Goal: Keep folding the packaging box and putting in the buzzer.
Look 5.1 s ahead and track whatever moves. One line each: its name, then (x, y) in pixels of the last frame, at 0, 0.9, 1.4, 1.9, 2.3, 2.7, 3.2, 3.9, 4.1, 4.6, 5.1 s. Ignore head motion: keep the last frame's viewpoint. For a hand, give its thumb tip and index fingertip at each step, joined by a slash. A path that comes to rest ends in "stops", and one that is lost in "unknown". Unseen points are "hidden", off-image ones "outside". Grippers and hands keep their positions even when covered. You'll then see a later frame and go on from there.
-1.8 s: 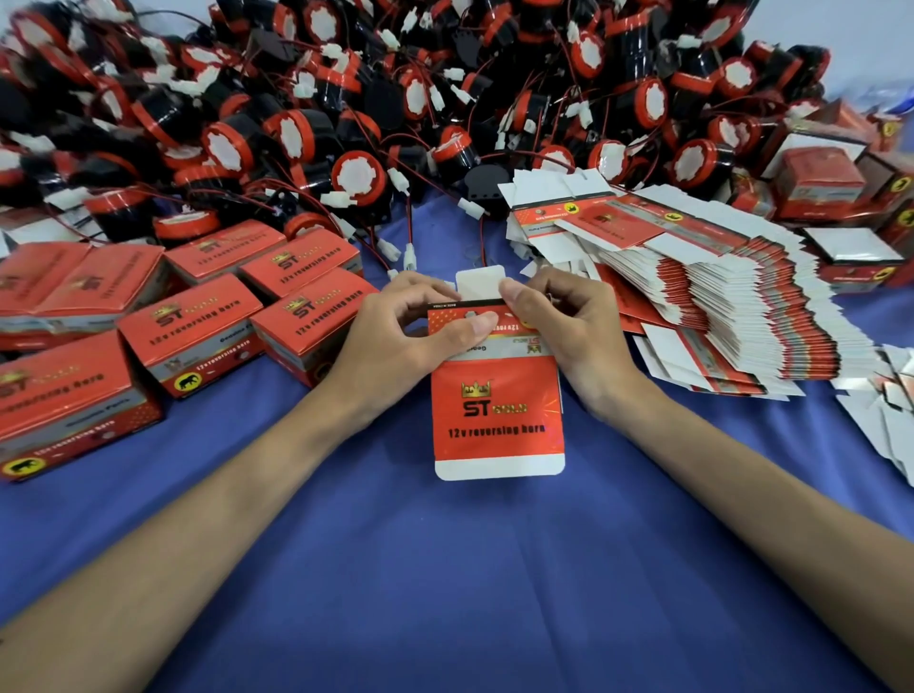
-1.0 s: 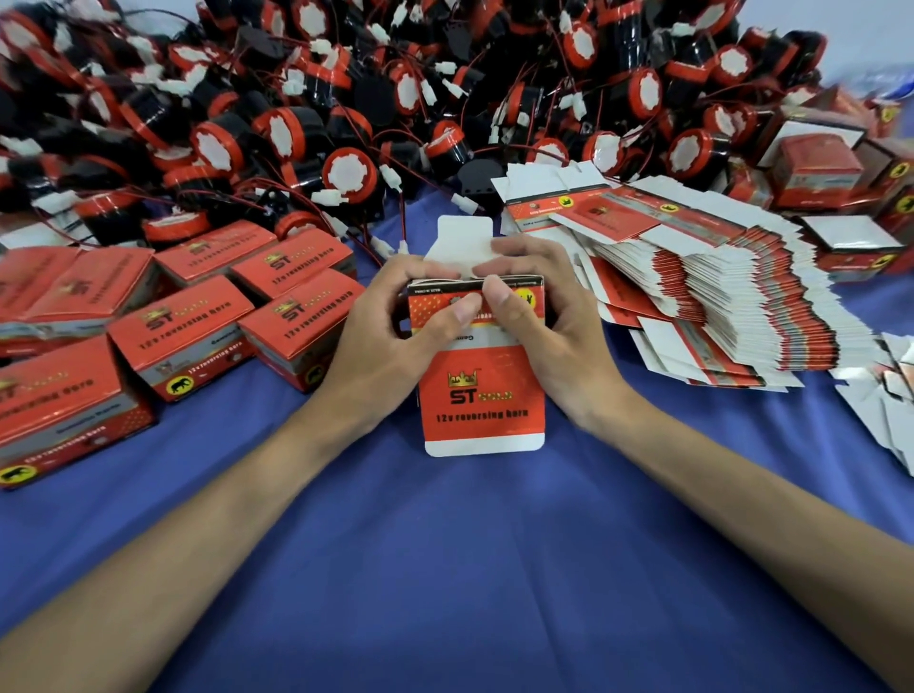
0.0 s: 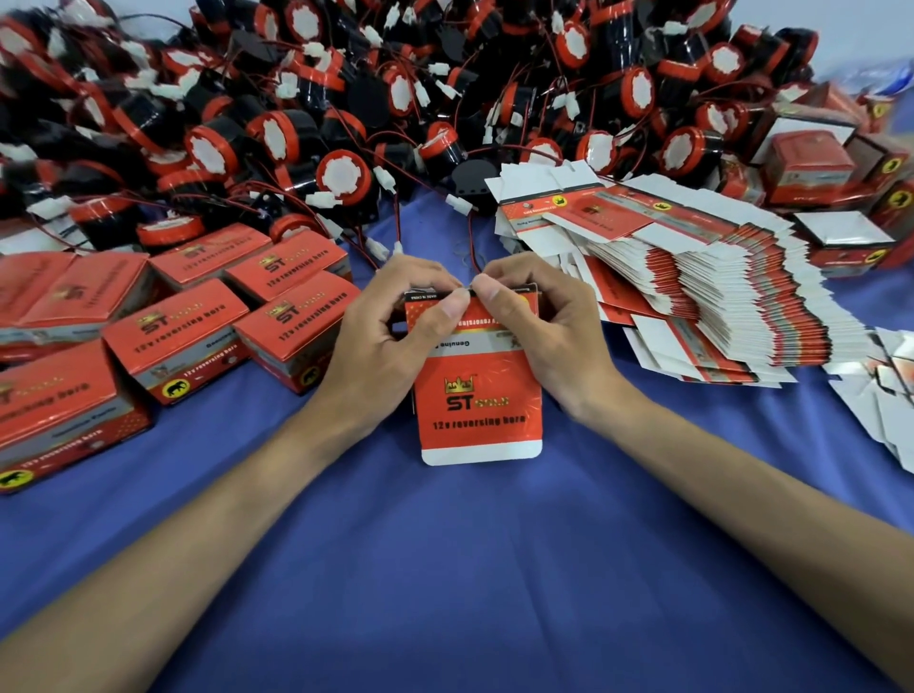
red cardboard horn box: (476, 364) (461, 348) (437, 326) (429, 307) (464, 289) (467, 304) (466, 308) (453, 316) (453, 301) (426, 266) (454, 275)
left hand: (458, 289)/(461, 290) (431, 270)/(439, 296) (437, 325)/(425, 329) (442, 297)/(425, 266) (456, 328)/(440, 257) (452, 301)/(439, 268) (455, 313)/(455, 287) (452, 314)/(439, 269) (430, 290)/(424, 268) (397, 274)/(380, 260) (447, 294)/(427, 272)
right hand: (478, 282)/(479, 293) (464, 295)/(472, 300) (460, 286)/(438, 309) (440, 375)/(435, 264) (488, 302)/(456, 284) (498, 316)/(462, 302) (489, 338)/(454, 295) (461, 338)/(456, 281) (455, 312)/(488, 274) (450, 343)/(473, 288) (483, 330)/(461, 305)

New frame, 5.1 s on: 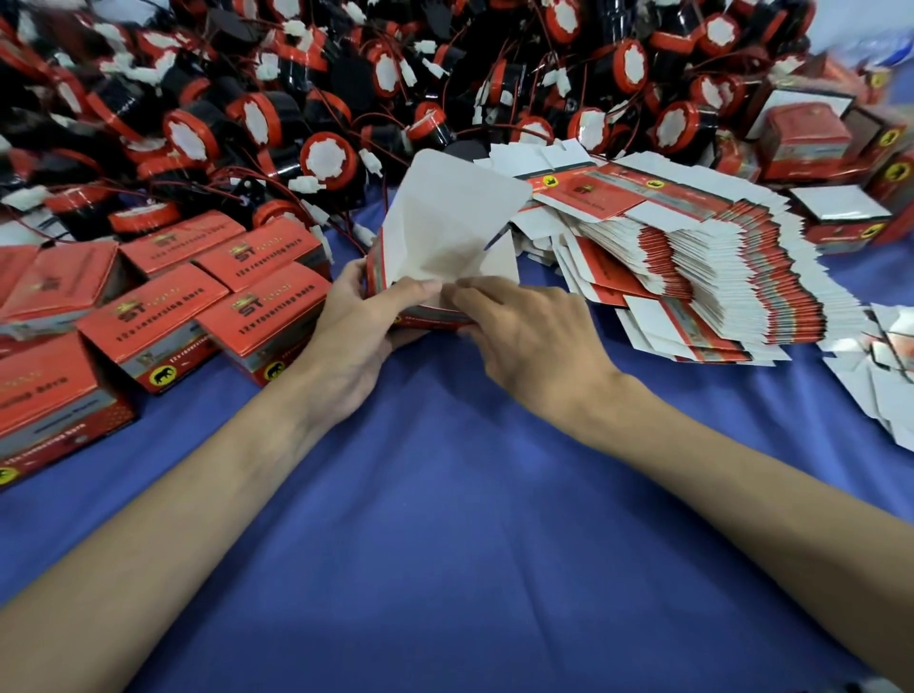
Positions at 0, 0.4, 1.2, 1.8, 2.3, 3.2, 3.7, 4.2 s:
red cardboard horn box: (443, 260) (445, 262) (441, 266) (388, 267) (388, 271) (384, 267) (403, 266) (373, 231)
black and red wired buzzer: (330, 164) (330, 164) (330, 164) (330, 164) (346, 172) (655, 177) (506, 259) (446, 283)
left hand: (435, 279)/(415, 258) (405, 259)/(411, 252) (419, 282)/(394, 227) (403, 277)/(347, 242) (365, 286)/(308, 208) (350, 299)/(315, 229) (403, 283)/(297, 192) (459, 297)/(475, 237)
right hand: (473, 315)/(451, 290) (493, 326)/(463, 318) (450, 328)/(459, 260) (370, 165)/(362, 94) (359, 189)/(344, 168) (656, 169)/(673, 134) (508, 274)/(504, 210) (448, 306)/(469, 238)

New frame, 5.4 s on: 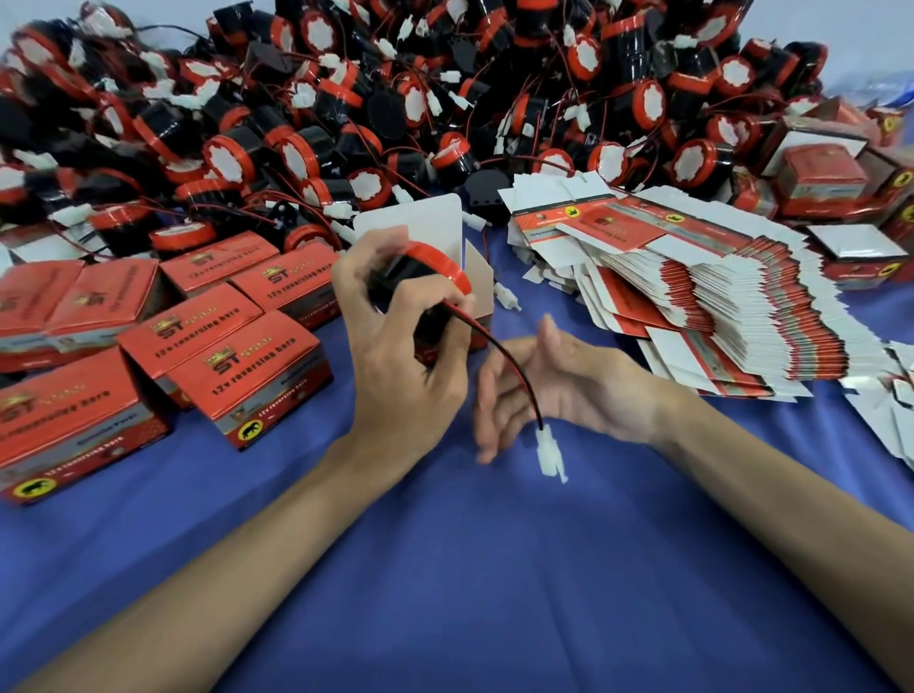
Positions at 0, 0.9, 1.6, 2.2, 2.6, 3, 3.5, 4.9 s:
red cardboard horn box: (436, 272) (436, 272) (436, 272) (427, 307) (429, 305) (429, 301) (433, 295) (428, 307)
black and red wired buzzer: (421, 286) (469, 328) (459, 326) (453, 244) (445, 254) (426, 272) (442, 288) (431, 305)
left hand: (449, 298)/(453, 285) (495, 319)/(475, 275) (486, 302)/(442, 276) (399, 273)/(395, 227) (400, 290)/(398, 286) (399, 307)/(392, 293) (402, 306)/(392, 290) (407, 299)/(379, 263)
right hand: (510, 334)/(478, 403) (510, 323)/(498, 306) (462, 371)/(467, 273) (445, 283)/(453, 219) (443, 286)/(442, 223) (459, 277)/(416, 226) (474, 264)/(428, 241) (474, 282)/(440, 286)

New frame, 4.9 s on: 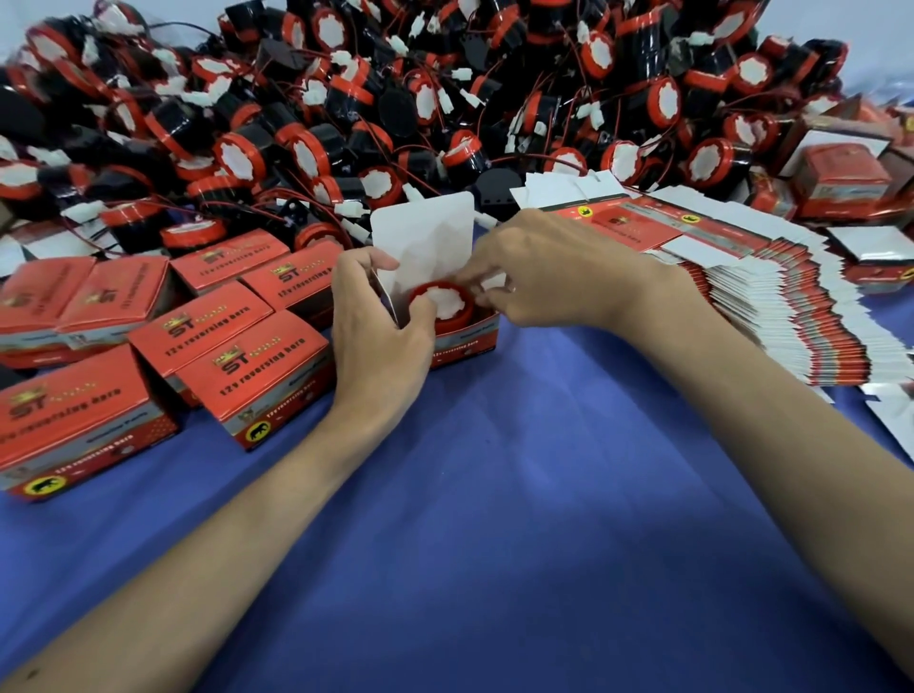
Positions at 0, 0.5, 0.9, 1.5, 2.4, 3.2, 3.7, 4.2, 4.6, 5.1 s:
red cardboard horn box: (440, 307) (452, 303) (455, 304) (461, 319) (468, 326) (475, 330) (472, 322) (476, 321) (436, 306) (380, 291)
red cardboard horn box: (657, 229) (657, 229) (657, 229) (657, 229) (657, 229) (657, 229) (657, 229) (657, 229) (657, 229) (628, 240)
left hand: (418, 299)/(390, 263) (428, 297)/(433, 240) (450, 277)/(481, 264) (450, 299)/(448, 263) (468, 316)/(473, 277) (466, 322)/(480, 284) (463, 327)/(467, 282) (461, 323)/(465, 287) (435, 312)/(458, 287) (403, 323)/(405, 295)
right hand: (486, 283)/(451, 287) (504, 289)/(496, 240) (503, 324)/(493, 258) (497, 275)/(482, 237) (489, 315)/(483, 282) (499, 319)/(498, 289) (515, 325)/(479, 279) (496, 343)/(473, 276) (564, 280)/(567, 245) (648, 261)/(656, 259)

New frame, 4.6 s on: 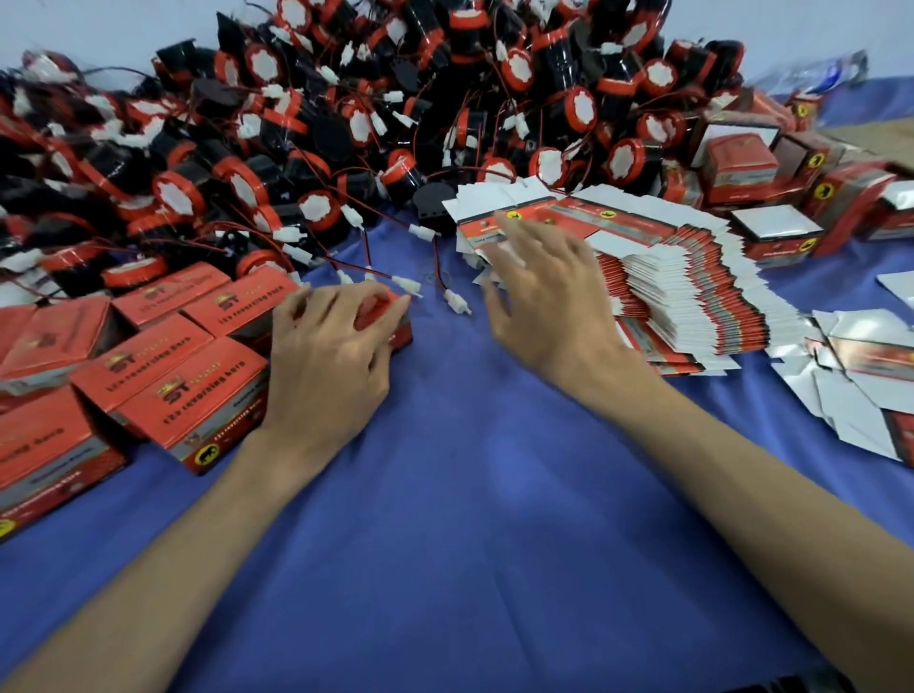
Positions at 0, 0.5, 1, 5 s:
red cardboard horn box: (368, 317) (312, 310) (282, 318) (282, 318)
red cardboard horn box: (588, 224) (549, 238) (444, 251) (431, 353)
left hand: (373, 323)/(394, 297) (346, 336)/(347, 310) (410, 332)/(380, 304) unknown
right hand: (491, 281)/(492, 248) (570, 256)/(580, 253) (509, 246)/(478, 240) (447, 289)/(467, 303)

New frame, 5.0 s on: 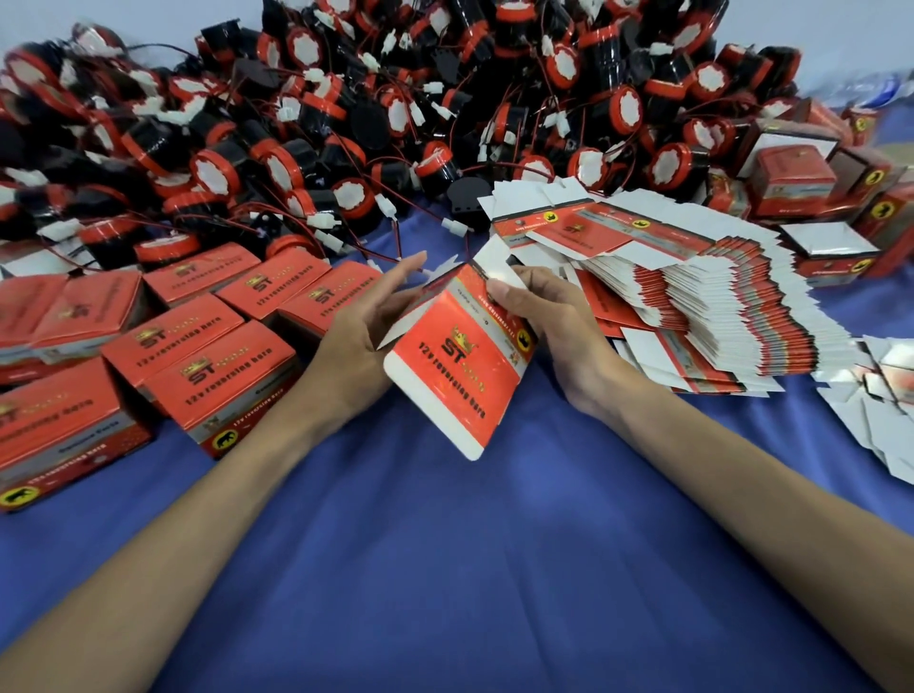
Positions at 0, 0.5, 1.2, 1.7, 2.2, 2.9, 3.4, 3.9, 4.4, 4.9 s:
red cardboard horn box: (460, 350) (468, 379) (459, 381) (440, 390) (428, 391) (445, 402) (456, 409) (463, 421) (466, 431) (449, 433)
right hand: (481, 286)/(501, 301) (464, 306)/(479, 326) (466, 288)/(463, 290) (460, 286)/(475, 306) (470, 297)/(463, 286) (469, 286)/(455, 306) (492, 284)/(463, 307) (474, 301)/(454, 294) (467, 317)/(444, 322) (448, 318)/(436, 296)

